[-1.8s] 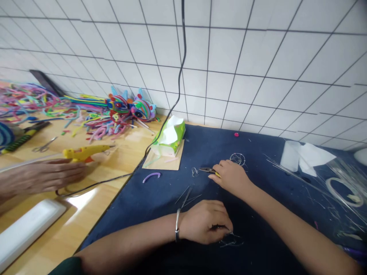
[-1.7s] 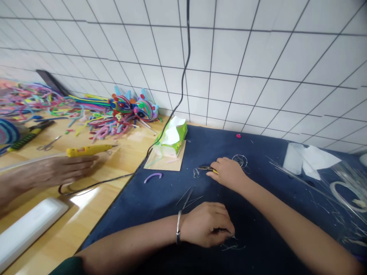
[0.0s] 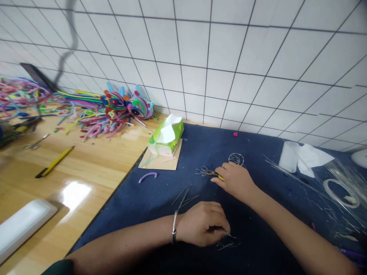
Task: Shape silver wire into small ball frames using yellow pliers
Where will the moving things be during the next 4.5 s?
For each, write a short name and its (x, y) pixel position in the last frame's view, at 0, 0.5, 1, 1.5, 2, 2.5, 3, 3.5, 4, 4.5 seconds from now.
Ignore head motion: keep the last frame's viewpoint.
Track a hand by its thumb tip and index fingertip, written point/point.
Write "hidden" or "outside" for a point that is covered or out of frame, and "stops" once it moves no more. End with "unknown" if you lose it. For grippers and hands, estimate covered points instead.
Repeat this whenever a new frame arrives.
yellow-handled pliers: (216, 174) (211, 173) (240, 185) (238, 197) (240, 195) (240, 192) (234, 193) stops
silver wire ball frame: (228, 241) (227, 240) (228, 217) (226, 214) (223, 205) (224, 203) (220, 197) stops
small bent silver wire piece: (203, 171) (202, 171) (224, 184) (223, 194) hidden hidden hidden hidden hidden hidden
left hand: (224, 232)/(230, 237) (223, 232)/(230, 237) (222, 205)/(227, 210) (221, 204)/(226, 205) (218, 195)/(221, 197) (218, 195)/(222, 195) (214, 191)/(218, 190) stops
right hand: (214, 178)/(219, 174) (209, 176)/(215, 173) (247, 195)/(248, 187) (250, 204)/(246, 196) (239, 201)/(239, 193) (239, 198)/(239, 190) (240, 203)/(242, 193) stops

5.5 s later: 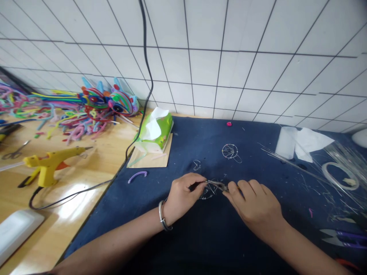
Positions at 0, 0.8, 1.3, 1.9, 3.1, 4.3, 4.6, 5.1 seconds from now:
yellow-handled pliers: (222, 186) (222, 187) (223, 189) (223, 189) (224, 187) (232, 187) (230, 188) (227, 188)
left hand: (205, 183)/(207, 181) (204, 184)/(206, 184) (205, 187)/(207, 186) (205, 188)/(211, 187) (205, 187)/(209, 186) (206, 189)/(210, 189) stops
right hand: (230, 195)/(231, 185) (231, 195)/(232, 186) (233, 194)/(232, 186) (233, 193)/(232, 186) (234, 193)/(232, 185) (237, 193)/(236, 187) stops

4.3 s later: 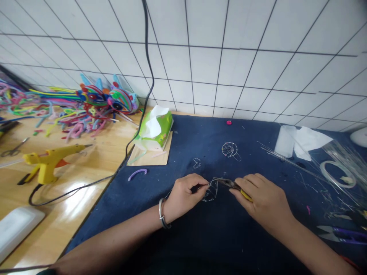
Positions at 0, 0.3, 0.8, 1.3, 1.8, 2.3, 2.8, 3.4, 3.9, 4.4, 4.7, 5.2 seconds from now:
yellow-handled pliers: (232, 184) (230, 185) (226, 185) (227, 187) (227, 188) (226, 191) (228, 190) (225, 191) (222, 192) (222, 194) (222, 195) (223, 192)
left hand: (206, 187)/(210, 186) (206, 186)/(209, 185) (207, 187)/(209, 187) (208, 189)/(210, 189) (207, 188)/(209, 191) (204, 191)/(207, 194) (206, 191)/(210, 191) (206, 190)/(207, 194) (205, 190)/(206, 192) stops
right hand: (236, 190)/(236, 185) (236, 192)/(237, 187) (236, 194)/(235, 187) (239, 196)/(237, 189) (239, 196)/(238, 191) (239, 199)/(236, 193) (240, 199)/(239, 194) (238, 199)/(235, 192) (235, 200)/(235, 196) (236, 201)/(234, 197) (236, 203)/(233, 198) (237, 200)/(234, 196)

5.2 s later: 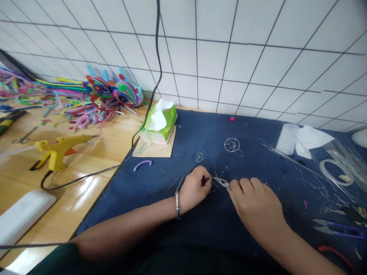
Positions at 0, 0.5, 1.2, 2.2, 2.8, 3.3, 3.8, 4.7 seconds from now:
left hand: (207, 180)/(209, 181) (207, 180)/(209, 181) (207, 181)/(209, 182) (207, 180)/(208, 181) (207, 181)/(208, 180) (207, 180)/(210, 181) (212, 184)/(216, 184) (209, 185)/(214, 187)

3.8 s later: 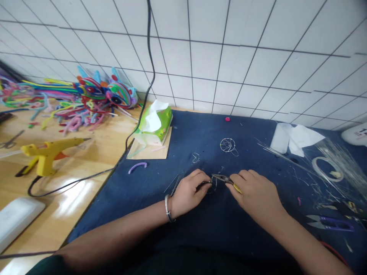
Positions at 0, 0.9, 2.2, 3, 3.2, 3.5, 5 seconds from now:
silver wire ball frame: (213, 184) (212, 186) (212, 190) (207, 187) (206, 188) (207, 190) (206, 193)
left hand: (208, 184)/(212, 184) (205, 185)/(210, 187) (205, 185)/(210, 187) (201, 179)/(205, 183) (201, 181)/(206, 184) (202, 183)/(205, 185) (203, 185)/(206, 189)
right hand: (232, 183)/(235, 185) (232, 186)/(235, 186) (232, 189)/(234, 189) (229, 186)/(229, 182) (228, 186)/(228, 181) (226, 188)/(227, 185) (230, 189)/(230, 184)

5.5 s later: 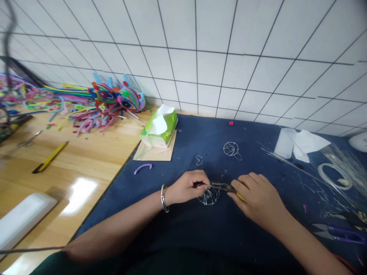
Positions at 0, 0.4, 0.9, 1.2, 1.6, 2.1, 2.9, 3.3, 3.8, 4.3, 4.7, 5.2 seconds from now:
yellow-handled pliers: (228, 188) (225, 188) (223, 189) (222, 189) (222, 188) (222, 188) (221, 187) (221, 187) (222, 186) (227, 190) (226, 191) (235, 184)
silver wire ball frame: (209, 195) (209, 193) (209, 193) (209, 191) (210, 189) (210, 187) (210, 183) (211, 183) (212, 184) (207, 198) (206, 198) (206, 193)
right hand: (234, 192)/(234, 186) (231, 193)/(232, 188) (230, 194)/(230, 187) (228, 193)/(229, 187) (228, 193)/(229, 186) (228, 193)/(229, 187) (226, 195)/(228, 187) (227, 194)/(227, 185) (229, 193)/(228, 185) (227, 193)/(227, 194) (228, 194)/(225, 192) (236, 188)/(234, 185)

